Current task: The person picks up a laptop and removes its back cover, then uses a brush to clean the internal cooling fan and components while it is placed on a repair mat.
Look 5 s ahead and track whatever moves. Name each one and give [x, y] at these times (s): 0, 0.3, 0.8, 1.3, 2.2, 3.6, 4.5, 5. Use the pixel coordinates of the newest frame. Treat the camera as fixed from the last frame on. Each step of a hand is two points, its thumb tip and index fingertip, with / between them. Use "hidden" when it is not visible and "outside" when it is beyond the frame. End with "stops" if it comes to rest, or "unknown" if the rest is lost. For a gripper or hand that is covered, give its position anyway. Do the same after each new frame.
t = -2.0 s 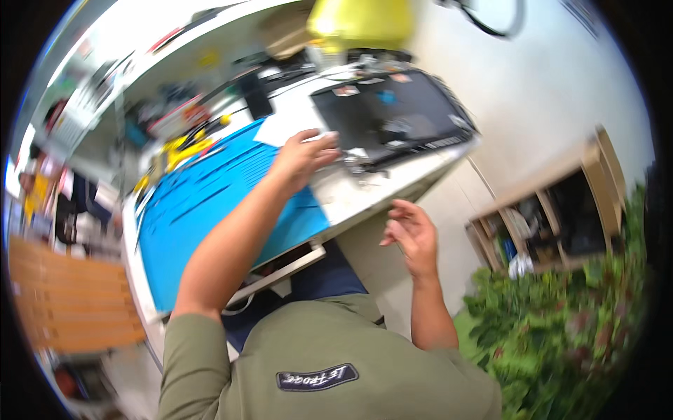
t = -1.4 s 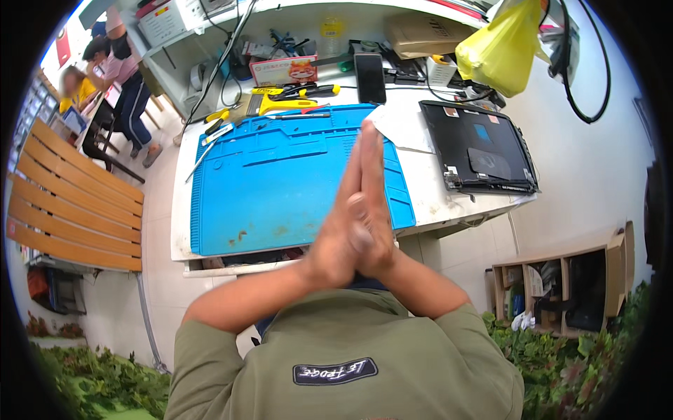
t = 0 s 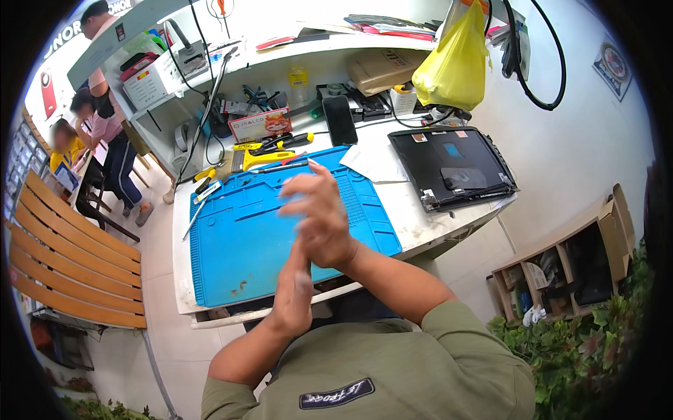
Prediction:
left hand: [297, 268]/[304, 213] [317, 259]/[311, 208] [346, 322]/[364, 256] [246, 248]/[284, 205] [246, 255]/[288, 216] [230, 239]/[232, 248] [235, 231]/[228, 209] [238, 238]/[236, 224]
right hand: [300, 237]/[279, 202] [293, 247]/[261, 225] [286, 212]/[265, 193] [261, 258]/[244, 215] [270, 227]/[266, 203] [413, 366]/[416, 367] [373, 273]/[397, 261] [351, 320]/[356, 295]

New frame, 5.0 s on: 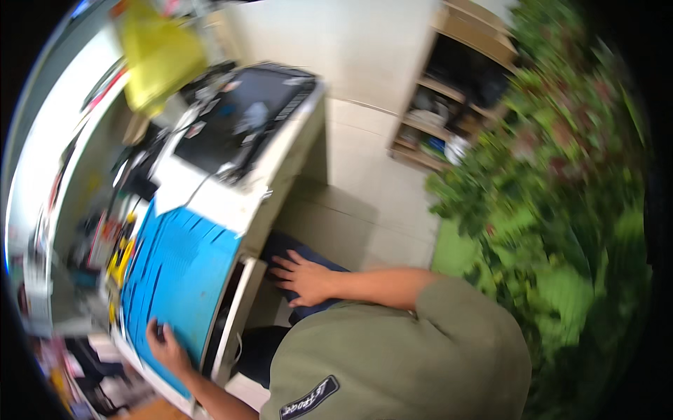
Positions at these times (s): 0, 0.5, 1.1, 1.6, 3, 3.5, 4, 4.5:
brown paper bag: [135, 128] [135, 128] [154, 96] [110, 135] [116, 151] stops
left hand: [163, 326]/[154, 318] [167, 307]/[162, 302] [146, 231]/[143, 228] [118, 179]/[101, 164] [109, 185]/[101, 164] [87, 267]/[93, 221] [123, 330]/[131, 271] [161, 319]/[173, 312]
right hand: [294, 304]/[279, 282] [219, 272]/[217, 270] [149, 106]/[158, 106] [107, 149]/[116, 151] [135, 124]/[145, 114] [124, 304]/[99, 255] [126, 308]/[102, 273] [186, 261]/[179, 250]

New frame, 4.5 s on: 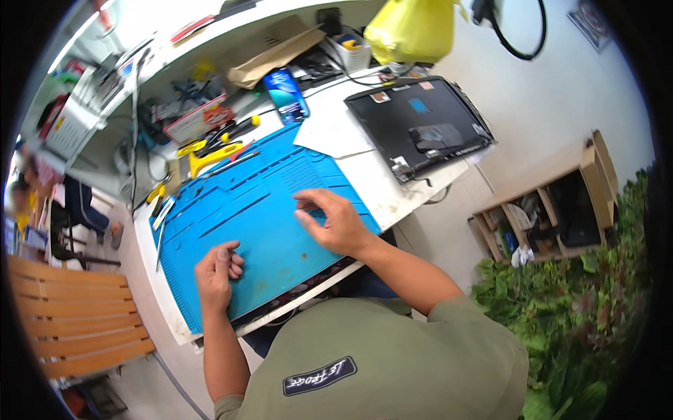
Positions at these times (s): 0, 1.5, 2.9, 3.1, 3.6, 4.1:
black laptop lid with hinges: [421, 125] [425, 129] [312, 211] [217, 225] hidden hidden
left hand: [224, 248]/[236, 245] [383, 129]/[387, 130] [112, 246]/[131, 212] [59, 316]/[62, 284] unknown
right hand: [301, 215]/[299, 199] [472, 101]/[475, 110] [519, 144]/[489, 136] [483, 124]/[451, 123] [438, 124]/[410, 128] [439, 129]/[414, 132]

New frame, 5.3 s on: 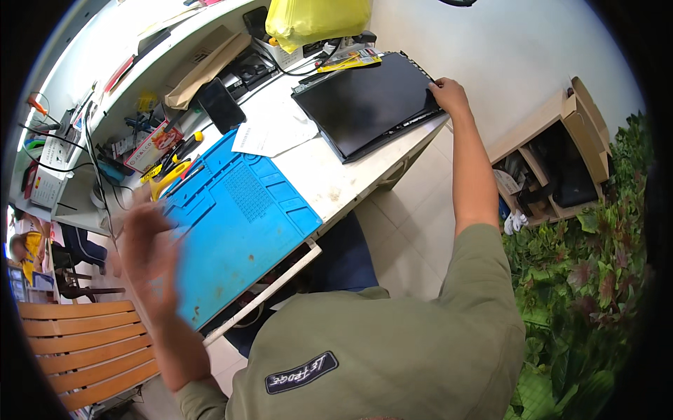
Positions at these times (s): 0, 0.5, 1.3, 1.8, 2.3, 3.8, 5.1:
laptop LCD panel: [368, 105] [363, 102] [347, 151] [159, 211] [97, 87] outside outside
left hand: [183, 232]/[162, 194] [319, 124]/[309, 123] [280, 194]/[274, 171] [147, 269]/[137, 233] [83, 150]/[85, 124] [161, 7]/[166, 7] [175, 19]/[178, 20]
right hand: [429, 83]/[435, 84] [425, 78]/[431, 83] [469, 132]/[460, 129] [320, 108]/[293, 110] outside outside outside

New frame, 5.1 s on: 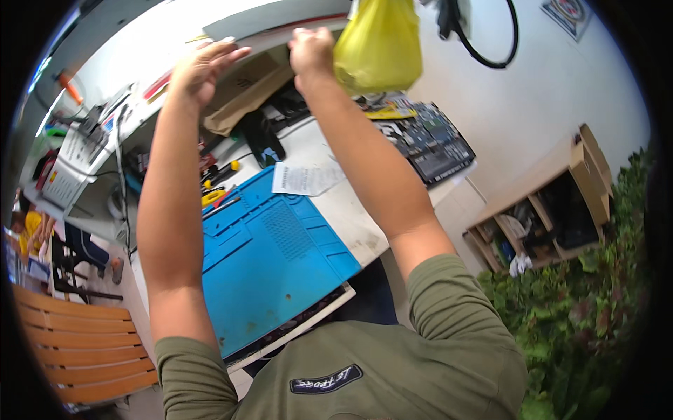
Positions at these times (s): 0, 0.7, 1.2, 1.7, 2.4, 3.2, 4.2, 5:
open laptop base with motherboard: [423, 142] [396, 150] [398, 153] [405, 154] [346, 216] [251, 286] [250, 283] [257, 283]
left hand: [227, 42]/[228, 42] [356, 178]/[347, 173] [358, 174]/[354, 178] [361, 177]/[350, 166] [269, 266]/[262, 236] [195, 345]/[185, 322] [185, 330]/[184, 325] [189, 329]/[186, 320]
right hand: [295, 32]/[301, 33] [455, 131]/[456, 132] [450, 121]/[454, 129] [465, 125]/[468, 136] [434, 173]/[432, 187] [321, 239]/[326, 240] [320, 244]/[321, 242] [301, 199]/[293, 186]

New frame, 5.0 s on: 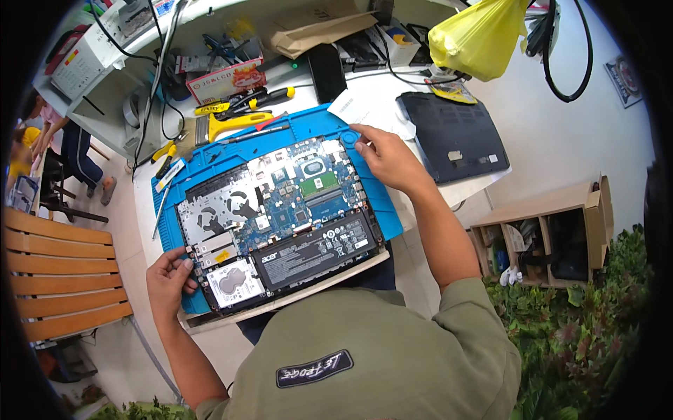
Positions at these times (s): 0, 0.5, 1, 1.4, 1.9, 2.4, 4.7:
yellow-handled brush: [226, 125] [226, 125] [226, 125] [226, 125] [228, 125] [208, 89] [152, 213]
left hand: [188, 262]/[184, 251] [186, 264]/[182, 253] [191, 270]/[185, 257] [181, 255]/[176, 241] [214, 131]/[222, 120] [212, 92]/[208, 80] [171, 212]/[171, 193]
right hand: [358, 146]/[351, 131] [359, 190]/[356, 179] [367, 195]/[366, 190] [368, 198]/[366, 189] [367, 199]/[366, 190] [366, 201]/[364, 194] [368, 195]/[366, 189]

